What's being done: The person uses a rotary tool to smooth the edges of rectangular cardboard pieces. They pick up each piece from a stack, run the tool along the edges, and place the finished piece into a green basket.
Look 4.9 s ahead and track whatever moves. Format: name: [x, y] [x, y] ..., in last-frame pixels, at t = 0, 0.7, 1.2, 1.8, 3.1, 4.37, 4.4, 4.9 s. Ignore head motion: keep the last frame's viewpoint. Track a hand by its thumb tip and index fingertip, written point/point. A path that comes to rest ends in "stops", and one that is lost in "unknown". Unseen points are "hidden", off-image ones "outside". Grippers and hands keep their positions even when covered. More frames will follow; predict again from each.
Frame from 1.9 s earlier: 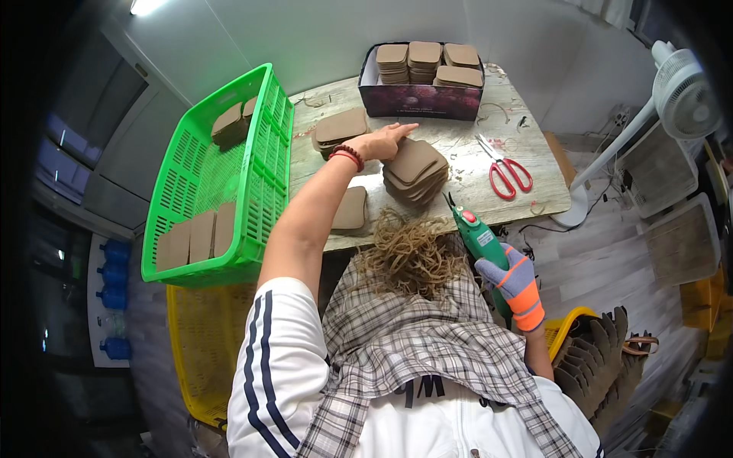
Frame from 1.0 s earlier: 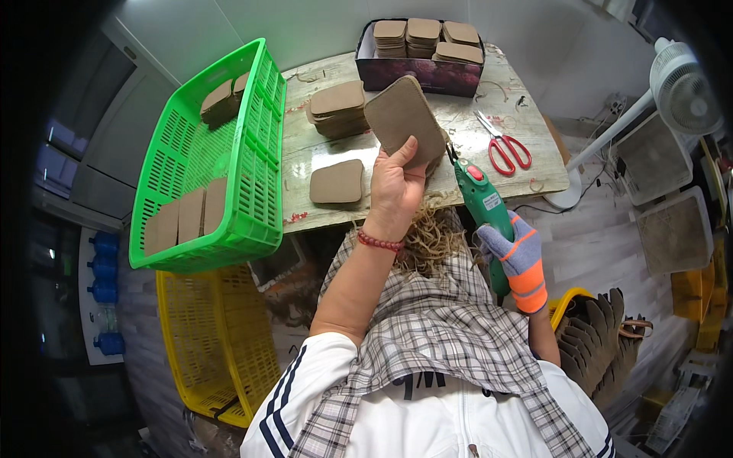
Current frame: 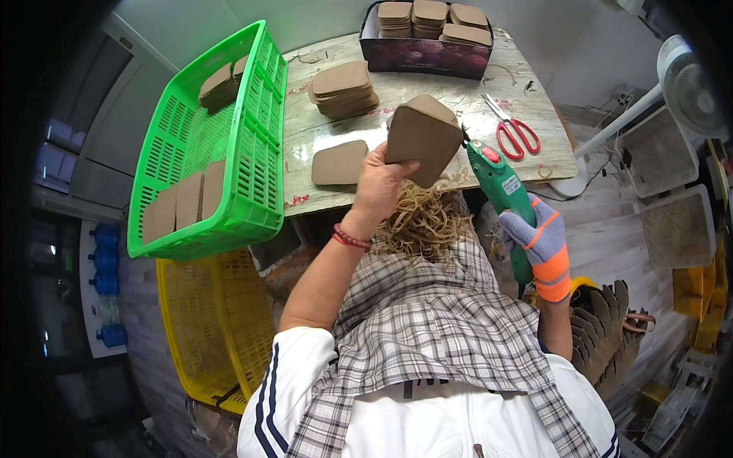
green electric cutting tool: [503, 187] [478, 193] [462, 200] [450, 209] [490, 194] [501, 173] [501, 174] [482, 195]
brown rounded cardboard piece: [423, 144] [412, 175] [372, 169] [382, 198] [338, 159] stops
brown rounded cardboard piece: [433, 108] [433, 108] [433, 108] [433, 108] [431, 111] [439, 138] [438, 138] [401, 145]
left hand: [416, 163]/[414, 141] [397, 188]/[408, 166] [365, 162]/[359, 150] [388, 188]/[392, 177] [414, 123]/[397, 112] [434, 156]/[428, 142] [432, 158]/[426, 143] [382, 158]/[388, 138]
right hand: [504, 215]/[505, 209] [477, 223]/[482, 206] [466, 229]/[467, 215] [453, 236]/[457, 222] [487, 213]/[491, 207] [494, 199]/[497, 193] [496, 199]/[497, 194] [481, 223]/[485, 205]

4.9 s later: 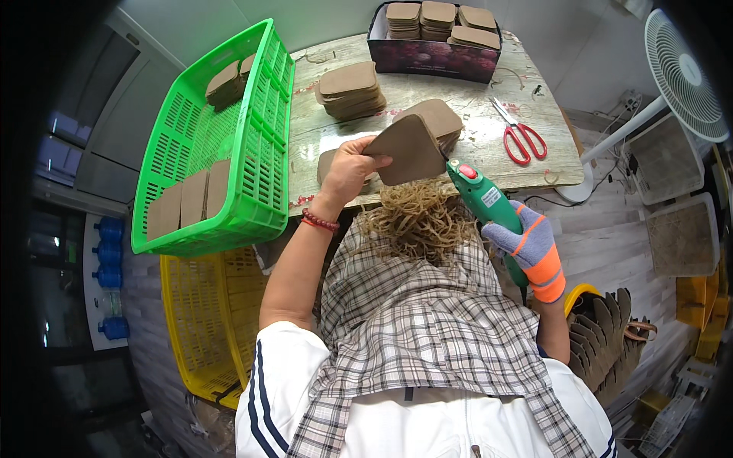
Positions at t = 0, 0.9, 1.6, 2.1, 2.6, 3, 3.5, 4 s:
green electric cutting tool: [487, 200] [467, 209] [458, 214] [470, 207] [485, 202] [494, 198] [493, 191] [503, 183]
brown rounded cardboard piece: [407, 150] [374, 176] [390, 212] [341, 162] stops
brown rounded cardboard piece: [438, 116] [438, 116] [438, 116] [438, 116] [432, 120] [423, 101] [420, 107] [448, 147]
left hand: [388, 160]/[394, 141] [371, 164]/[369, 150] [398, 195]/[403, 183] [327, 157]/[325, 147] [413, 133]/[401, 109] [403, 115]/[394, 110] [421, 126]/[412, 113] [447, 163]/[441, 147]
right hand: [485, 229]/[490, 211] [471, 238]/[473, 225] [462, 242]/[464, 228] [470, 235]/[472, 220] [483, 226]/[488, 213] [490, 218]/[495, 211] [489, 218]/[493, 209] [496, 206]/[501, 200]

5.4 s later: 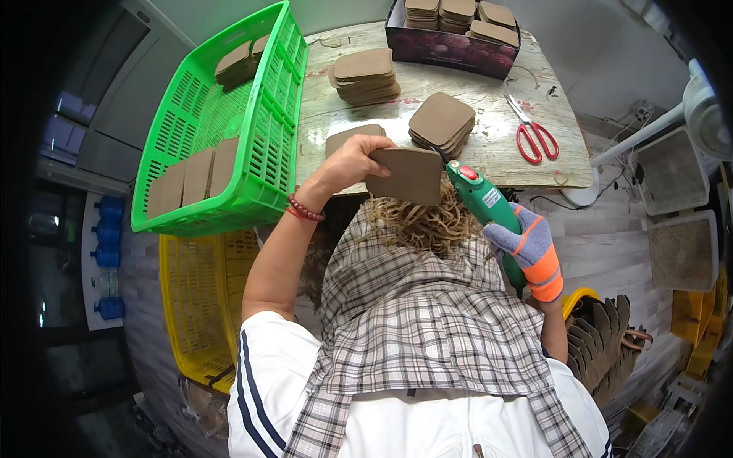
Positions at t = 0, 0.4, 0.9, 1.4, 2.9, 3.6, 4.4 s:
green electric cutting tool: [486, 200] [470, 211] [464, 209] [483, 198] [507, 185] [523, 182] [499, 191]
brown rounded cardboard piece: [405, 175] [388, 166] [403, 198] [345, 144] stops
brown rounded cardboard piece: [441, 118] [441, 118] [441, 118] [441, 118] [449, 95] [458, 131] [437, 172]
left hand: [387, 175]/[399, 160] [380, 153]/[379, 141] [403, 187]/[408, 173] [329, 141]/[326, 130] [443, 117]/[434, 106] [437, 148]/[439, 130] [416, 177]/[425, 159]
right hand: [487, 230]/[489, 217] [475, 239]/[477, 226] [467, 239]/[471, 223] [482, 225]/[487, 210] [498, 210]/[504, 202] [519, 208]/[522, 202] [497, 220]/[502, 210]

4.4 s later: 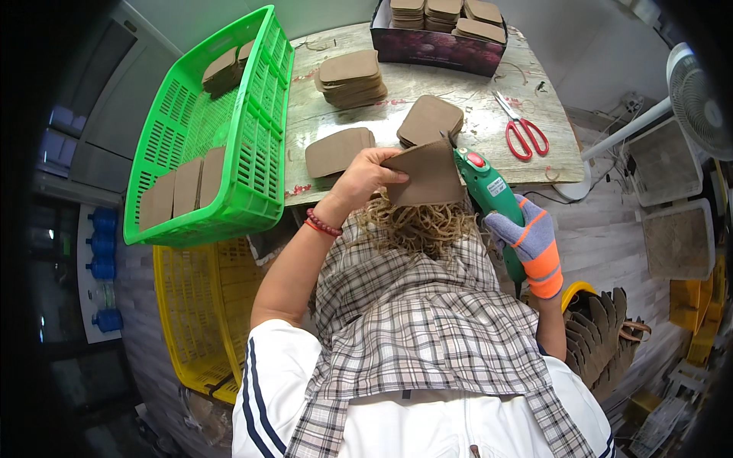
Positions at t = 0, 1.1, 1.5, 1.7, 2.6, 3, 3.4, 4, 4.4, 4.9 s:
green electric cutting tool: [489, 190] [463, 205] [467, 196] [464, 206] [464, 200] [487, 194] [493, 194] [494, 189] [493, 187] [513, 175]
brown rounded cardboard piece: [425, 174] [397, 194] [386, 184] [364, 173] [347, 154] [343, 147] stops
brown rounded cardboard piece: [432, 119] [432, 119] [432, 119] [432, 119] [432, 119] [432, 119] [432, 119] [419, 97] [428, 105] [451, 140]
left hand: [405, 179]/[414, 160] [402, 180]/[405, 166] [379, 169]/[383, 155] [351, 159]/[351, 144] [333, 143]/[332, 133] [336, 137]/[323, 119] [424, 135]/[402, 113] [415, 115]/[408, 104] [427, 124]/[421, 111] [445, 155]/[439, 137]
right hand: [488, 220]/[493, 209] [464, 233]/[468, 217] [467, 227]/[471, 210] [467, 234]/[469, 218] [464, 227]/[469, 212] [485, 217]/[489, 207] [489, 215]/[495, 206] [487, 214]/[495, 203] [486, 214]/[493, 204] [505, 200]/[509, 194]

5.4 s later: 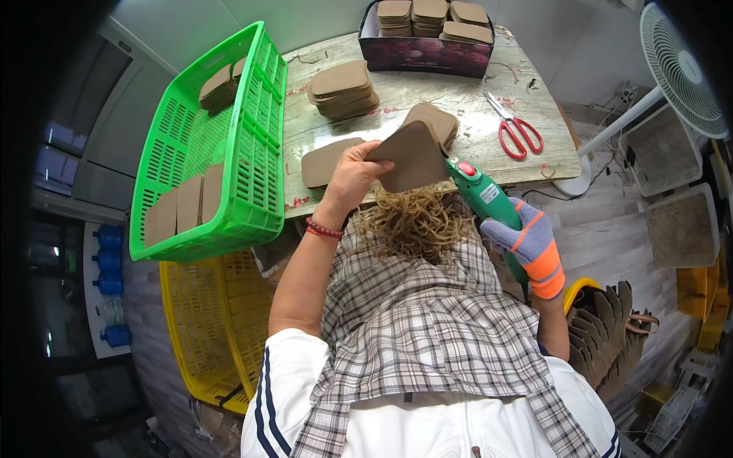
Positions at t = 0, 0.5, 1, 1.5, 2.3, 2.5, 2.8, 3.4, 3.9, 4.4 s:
green electric cutting tool: [486, 197] [474, 200] [457, 214] [451, 212] [486, 198] [492, 195] [495, 194] [487, 187] [497, 180] [496, 189]
brown rounded cardboard piece: [410, 157] [396, 185] [374, 182] [392, 212] [325, 160] stops
brown rounded cardboard piece: [434, 119] [434, 119] [434, 119] [434, 119] [434, 119] [434, 119] [433, 123] [411, 106] [441, 141] [418, 142]
left hand: [391, 164]/[397, 147] [380, 183]/[387, 169] [372, 168]/[370, 154] [396, 202]/[405, 183] [415, 140]/[394, 120] [425, 144]/[400, 122] [420, 135]/[404, 133] [408, 125]/[400, 116] [440, 154]/[431, 138] [403, 152]/[403, 133]
right hand: [484, 227]/[490, 209] [475, 230]/[478, 217] [463, 242]/[466, 230] [455, 239]/[459, 225] [483, 219]/[488, 211] [489, 219]/[495, 212] [493, 217]/[496, 212] [480, 215]/[487, 205] [490, 204]/[496, 198] [495, 217]/[500, 209]

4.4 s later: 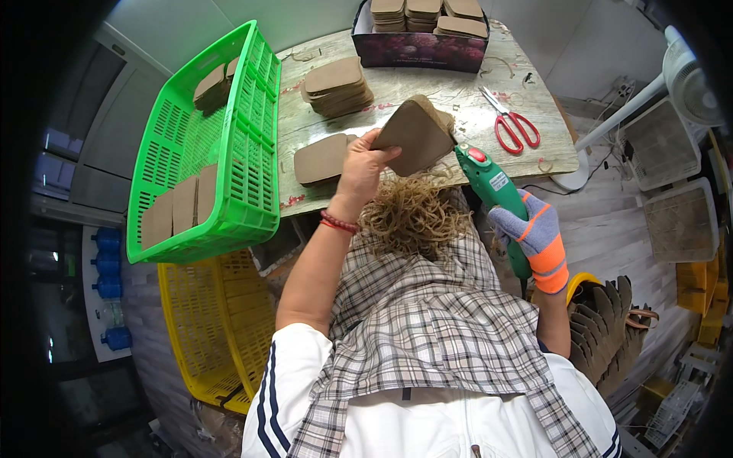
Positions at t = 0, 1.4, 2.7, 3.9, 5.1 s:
green electric cutting tool: [493, 184] [460, 207] [452, 211] [487, 189] [490, 177]
brown rounded cardboard piece: [413, 137] [391, 185] [379, 188] [321, 156] [321, 156]
brown rounded cardboard piece: [438, 112] [438, 112] [438, 112] [427, 125] [427, 130]
left hand: [399, 148]/[398, 129] [390, 170]/[390, 156] [373, 173]/[371, 161] [413, 136]/[395, 123] [430, 148]/[418, 129]
right hand: [492, 213]/[497, 204] [462, 234]/[466, 220] [455, 242]/[462, 213] [484, 212]/[495, 204] [484, 204]/[489, 197]

